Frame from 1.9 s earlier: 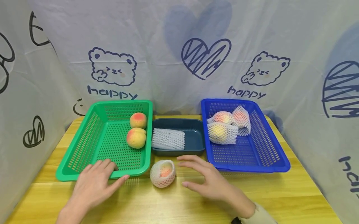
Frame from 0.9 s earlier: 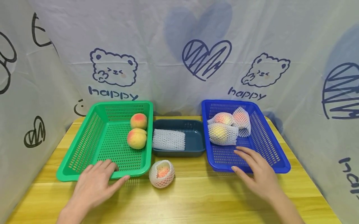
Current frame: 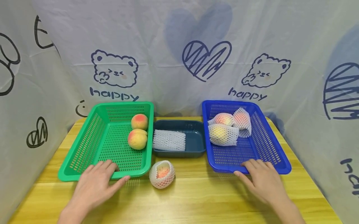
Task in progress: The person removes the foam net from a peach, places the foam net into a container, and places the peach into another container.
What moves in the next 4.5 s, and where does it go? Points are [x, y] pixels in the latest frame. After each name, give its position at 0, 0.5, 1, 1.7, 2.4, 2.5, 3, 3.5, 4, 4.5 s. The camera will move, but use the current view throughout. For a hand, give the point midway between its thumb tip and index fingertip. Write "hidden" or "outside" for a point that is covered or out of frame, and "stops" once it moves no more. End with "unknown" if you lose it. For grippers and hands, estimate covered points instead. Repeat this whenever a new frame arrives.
red and cream peach: [162, 174] [162, 174] [162, 174] [162, 174] hidden hidden hidden [165, 173] [167, 174] [172, 174]
white foam net: [162, 176] [162, 176] [162, 176] [162, 176] hidden hidden hidden [168, 174] [170, 175] [175, 175]
left hand: [125, 172] [126, 170] [132, 159] [162, 164] [184, 173] [184, 173] [176, 168] [169, 171] [172, 171] [179, 171]

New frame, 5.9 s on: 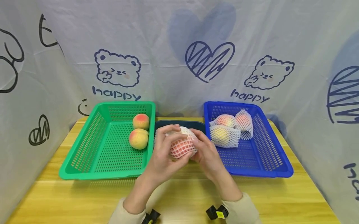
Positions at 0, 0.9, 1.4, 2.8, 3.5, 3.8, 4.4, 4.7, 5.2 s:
red and cream peach: [181, 145] [192, 141] [195, 141] [189, 145] [183, 146] [183, 146] [183, 145] [182, 145] [177, 142]
white foam net: [183, 143] [189, 140] [190, 139] [185, 142] [180, 145] [180, 145] [181, 145] [182, 144] [186, 142]
left hand: [187, 143] [175, 135] [167, 135] [175, 141] [179, 146] [177, 146] [177, 145] [178, 144] [173, 140]
right hand: [188, 134] [198, 131] [200, 130] [193, 134] [187, 137] [188, 136] [192, 135] [195, 134] [195, 133]

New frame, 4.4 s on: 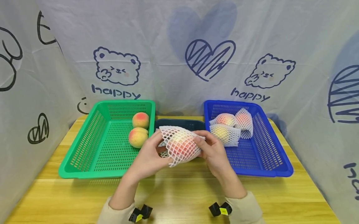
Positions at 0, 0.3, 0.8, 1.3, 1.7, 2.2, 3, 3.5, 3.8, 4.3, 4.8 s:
red and cream peach: [182, 144] [181, 144] [177, 142] [171, 138] [161, 135] [138, 138] [125, 149] [132, 158] stops
white foam net: [181, 144] [182, 143] [186, 142] [188, 140] [189, 137] [193, 123] [180, 130] [182, 135] [183, 136] [182, 131] [185, 130]
left hand: [177, 144] [177, 143] [173, 139] [169, 136] [161, 133] [137, 135] [126, 144] [133, 154] stops
right hand: [192, 134] [194, 133] [195, 132] [197, 130] [201, 129] [201, 115] [183, 124] [183, 131] [184, 133] [185, 126] [183, 122]

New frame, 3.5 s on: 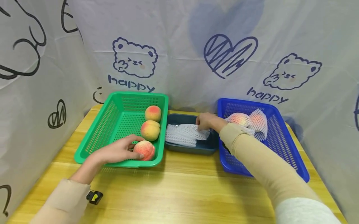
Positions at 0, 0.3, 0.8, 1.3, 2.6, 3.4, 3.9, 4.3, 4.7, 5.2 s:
yellow peach in foam net: [242, 134] [242, 134] [242, 134] [242, 134] [242, 134] [242, 134] [240, 134] [239, 134] [241, 133] [247, 127]
left hand: [145, 147] [146, 147] [146, 148] [147, 148] [142, 154] [141, 163] stops
right hand: [195, 128] [196, 130] [197, 123] [195, 118] [230, 112] [226, 127] [226, 130] [225, 131] [225, 130] [233, 123]

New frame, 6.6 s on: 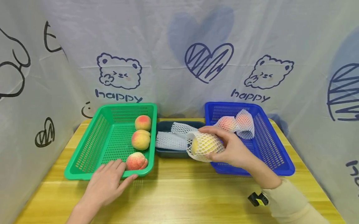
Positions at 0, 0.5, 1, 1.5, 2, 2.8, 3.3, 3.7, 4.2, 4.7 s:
yellow peach in foam net: [205, 146] [189, 164] [181, 178] [181, 181] [182, 180] [170, 179] [167, 178] stops
right hand: [200, 142] [186, 161] [178, 174] [177, 177] [177, 175] [176, 173] [184, 163] [211, 150] [239, 151] [236, 164]

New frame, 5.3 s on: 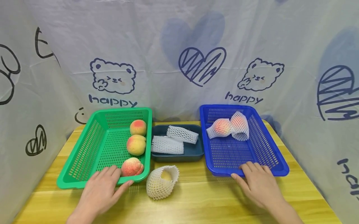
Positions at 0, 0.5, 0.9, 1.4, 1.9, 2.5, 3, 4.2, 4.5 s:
yellow peach in foam net: [162, 182] [162, 182] [162, 182] [162, 182] [162, 182] [162, 182] [162, 182] [168, 181] [170, 181]
left hand: [128, 178] [129, 175] [131, 168] [139, 165] [157, 165] [178, 173] [179, 175] [173, 177] [177, 175]

